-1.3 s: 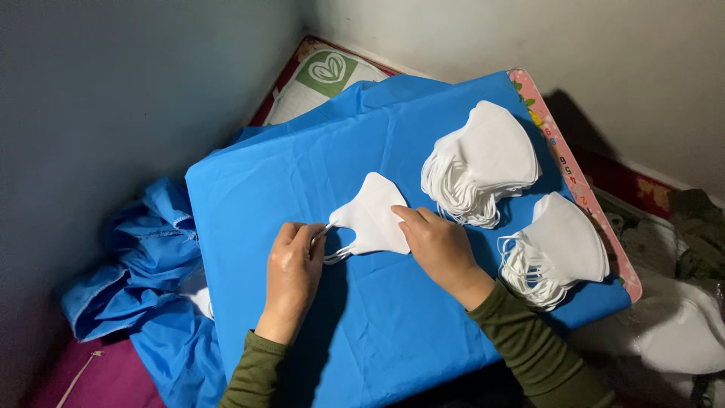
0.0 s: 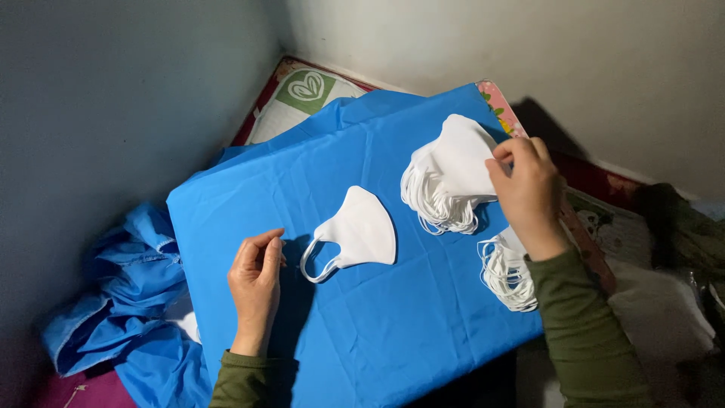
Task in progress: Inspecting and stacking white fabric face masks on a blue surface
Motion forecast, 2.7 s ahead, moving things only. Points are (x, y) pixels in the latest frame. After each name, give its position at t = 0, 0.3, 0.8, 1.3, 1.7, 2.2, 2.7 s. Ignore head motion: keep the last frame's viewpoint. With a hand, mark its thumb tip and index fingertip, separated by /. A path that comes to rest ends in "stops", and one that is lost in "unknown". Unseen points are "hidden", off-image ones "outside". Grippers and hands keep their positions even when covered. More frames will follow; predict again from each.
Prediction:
white fabric face mask: (466, 155) (431, 195) (357, 226) stops
left hand: (275, 239)/(279, 232) (297, 250)/(287, 220) (306, 251)/(297, 226) (317, 255)/(310, 237) (303, 245)/(299, 231) (227, 239)/(259, 230) (235, 239)/(264, 231)
right hand: (487, 164)/(501, 155) (464, 199)/(473, 196) (388, 228)/(383, 200) (387, 230)/(379, 215) (395, 229)/(388, 214) (482, 167)/(501, 144) (481, 168)/(498, 146)

